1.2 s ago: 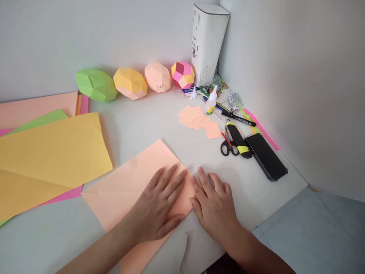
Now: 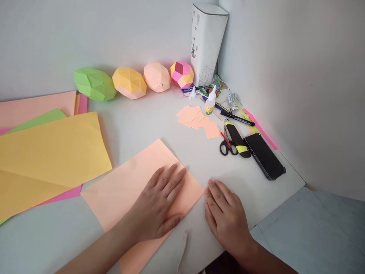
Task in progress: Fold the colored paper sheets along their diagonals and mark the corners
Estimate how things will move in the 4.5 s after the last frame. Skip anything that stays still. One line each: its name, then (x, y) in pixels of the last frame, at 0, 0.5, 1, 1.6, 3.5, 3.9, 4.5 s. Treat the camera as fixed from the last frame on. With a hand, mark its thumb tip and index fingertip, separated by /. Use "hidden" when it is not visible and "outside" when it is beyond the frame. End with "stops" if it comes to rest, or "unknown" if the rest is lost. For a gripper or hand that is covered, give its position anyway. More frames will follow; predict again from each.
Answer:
large peach paper sheet: (143, 196) (140, 203) (145, 201) (144, 196) (144, 187) stops
left hand: (185, 214)/(189, 178) (185, 213)/(188, 178) (176, 215)/(174, 185) (169, 219)/(171, 189) unknown
right hand: (208, 202)/(203, 190) (191, 178)/(181, 169) (190, 176)/(183, 166) (191, 177)/(183, 170) stops

